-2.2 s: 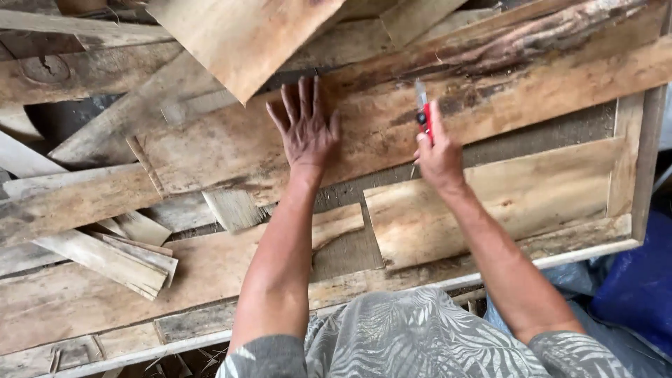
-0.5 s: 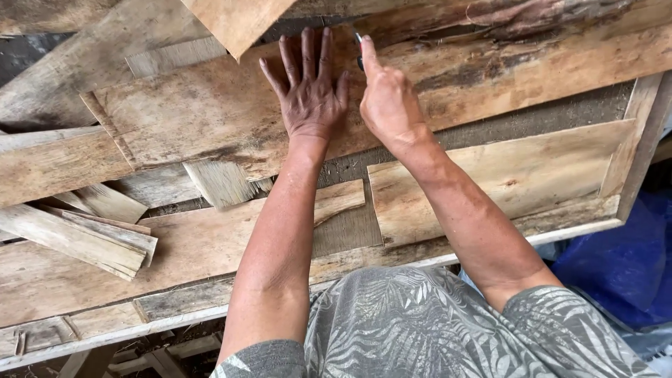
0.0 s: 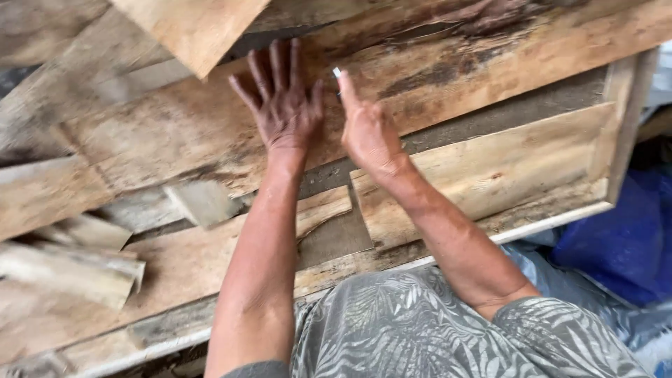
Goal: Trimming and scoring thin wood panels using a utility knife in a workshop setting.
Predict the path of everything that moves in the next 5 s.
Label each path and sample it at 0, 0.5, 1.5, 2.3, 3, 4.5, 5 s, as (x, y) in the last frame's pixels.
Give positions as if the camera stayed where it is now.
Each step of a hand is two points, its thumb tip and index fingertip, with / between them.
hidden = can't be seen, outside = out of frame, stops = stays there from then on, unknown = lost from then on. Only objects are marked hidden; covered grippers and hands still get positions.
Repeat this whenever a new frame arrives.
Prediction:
red utility knife: (339, 82) (347, 108) (331, 55) (330, 67) (356, 102) (341, 97) (353, 116)
right hand: (360, 113)/(347, 73) (360, 143)/(352, 102) (344, 78)/(338, 40) (346, 92)/(338, 55) (369, 124)/(359, 87) (354, 122)/(350, 88) (363, 142)/(365, 107)

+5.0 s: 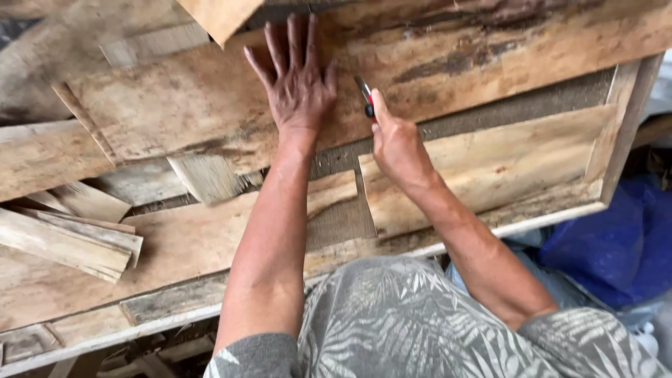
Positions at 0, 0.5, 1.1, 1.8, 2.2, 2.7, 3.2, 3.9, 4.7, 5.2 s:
red utility knife: (368, 100) (352, 37) (350, 42) (364, 91) (383, 113) (581, 106) (641, 60) (649, 78) (609, 162) (526, 158)
long veneer sheet with dark bark streak: (378, 61) (378, 61) (378, 61) (378, 61) (378, 61) (378, 61) (378, 61) (388, 89) (367, 139) (358, 122)
left hand: (337, 58)/(311, 17) (335, 59)/(310, 16) (337, 59)/(311, 17) (337, 59)/(313, 16) (345, 55)/(313, 12) (366, 54)/(312, 10) (347, 61)/(306, 19) (321, 84)/(271, 75) (287, 188)/(270, 179) (310, 135)/(256, 169)
right hand: (375, 127)/(379, 92) (360, 63)/(363, 21) (361, 72)/(361, 31) (375, 122)/(374, 84) (381, 136)/(398, 95) (554, 117)/(558, 119) (615, 64)/(623, 66) (610, 80)/(630, 81) (575, 168)/(585, 164) (508, 174)/(507, 164)

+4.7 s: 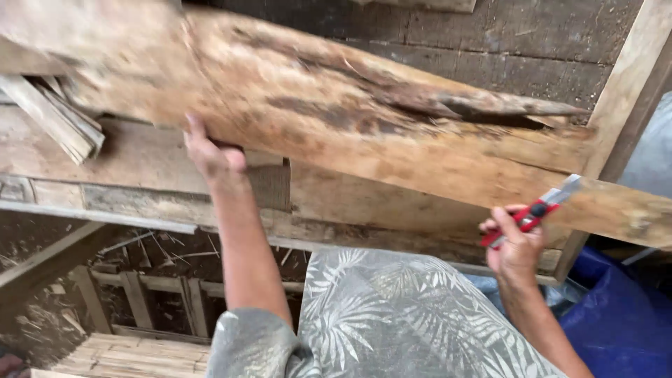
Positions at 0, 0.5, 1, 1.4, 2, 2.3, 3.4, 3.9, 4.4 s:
red utility knife: (531, 213) (443, 180) (372, 111) (227, 50) (204, 42) (221, 50) (284, 80) (311, 85) (342, 91)
long veneer sheet with dark bark streak: (252, 89) (268, 76) (229, 54) (225, 47) (359, 100) stops
left hand: (189, 115)/(186, 108) (256, 96)/(198, 107) (253, 84)/(185, 93) (257, 79)/(211, 78) (269, 78)/(211, 77) (270, 75)/(211, 78) unknown
right hand: (495, 209)/(508, 209) (421, 190)/(424, 181) (376, 126)/(370, 99) (252, 63)/(221, 31) (235, 44)/(197, 26) (238, 45)/(227, 45) (309, 84)/(281, 65) (336, 85)/(317, 74) (368, 94)/(346, 78)

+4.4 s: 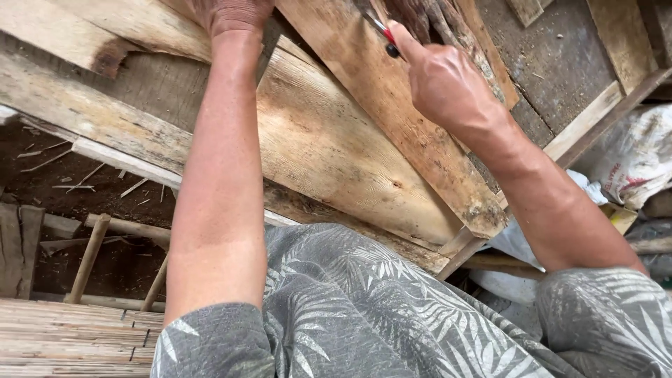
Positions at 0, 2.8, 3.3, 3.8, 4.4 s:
red utility knife: (386, 36) (431, 113) (448, 108) (452, 98) (449, 116)
left hand: (292, 3)/(274, 7) (387, 41)/outside unknown
right hand: (420, 61)/(398, 23) (466, 132)/(434, 100) (480, 123)/(447, 95) (487, 105)/(447, 86) (479, 132)/(454, 100)

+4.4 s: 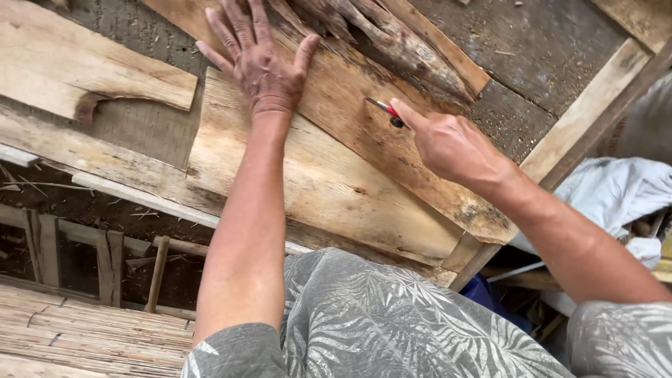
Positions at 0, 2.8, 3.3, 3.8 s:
red utility knife: (391, 112) (487, 190) (513, 204) (596, 252)
right hand: (424, 125)/(397, 96) (515, 210)/(490, 183) (545, 227)/(517, 196) (603, 285)/(598, 243)

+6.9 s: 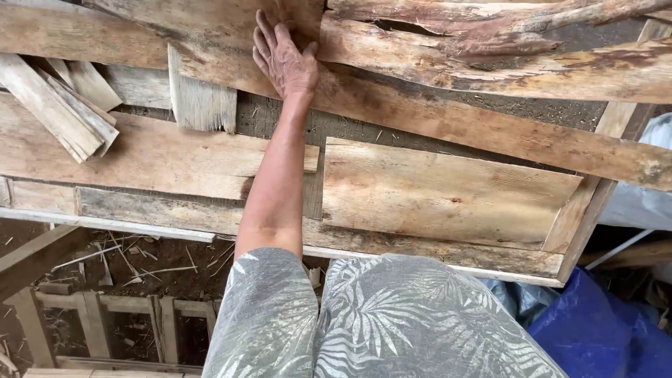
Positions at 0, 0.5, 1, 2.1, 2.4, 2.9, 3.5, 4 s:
red utility knife: hidden hidden (661, 145) (589, 70) (486, 102) (516, 60) (499, 92) (371, 88)
long veneer sheet with dark bark streak: hidden hidden (348, 59) (355, 56) (352, 56) (351, 38) (357, 54) (342, 36)
left hand: (314, 47)/(289, 24) (306, 36)/(275, 12) (302, 27)/outside (311, 38)/(292, 0) (307, 40)/(289, 2) (305, 39)/(285, 0) (303, 29)/outside (296, 28)/outside

